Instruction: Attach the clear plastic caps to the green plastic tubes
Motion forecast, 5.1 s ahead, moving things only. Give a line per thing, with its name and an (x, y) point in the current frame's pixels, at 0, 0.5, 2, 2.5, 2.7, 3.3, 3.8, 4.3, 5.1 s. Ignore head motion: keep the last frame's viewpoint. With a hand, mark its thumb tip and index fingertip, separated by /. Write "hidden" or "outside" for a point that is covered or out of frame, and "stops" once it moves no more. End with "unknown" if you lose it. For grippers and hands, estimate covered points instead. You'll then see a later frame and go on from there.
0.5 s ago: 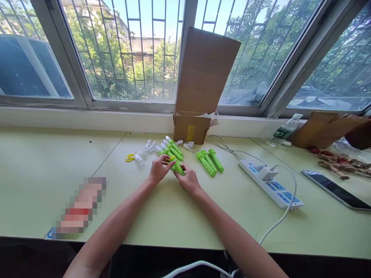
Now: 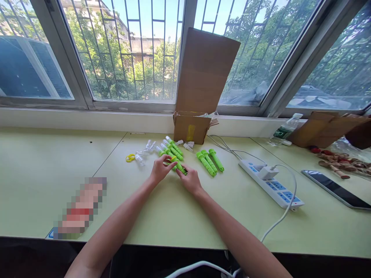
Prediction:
right hand: (177, 170)/(177, 166) (177, 169)/(177, 171) (179, 167)/(179, 174) (176, 171)/(179, 167) stops

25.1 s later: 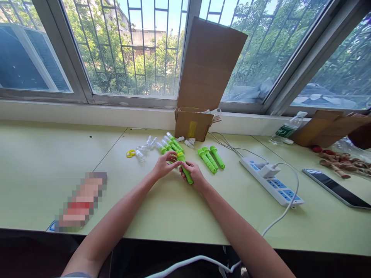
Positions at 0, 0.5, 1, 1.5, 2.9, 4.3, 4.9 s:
right hand: (182, 163)/(181, 167) (183, 162)/(183, 166) (182, 163)/(182, 165) (183, 162)/(183, 167) (184, 161)/(182, 166) (188, 158)/(183, 161) (184, 161)/(181, 166)

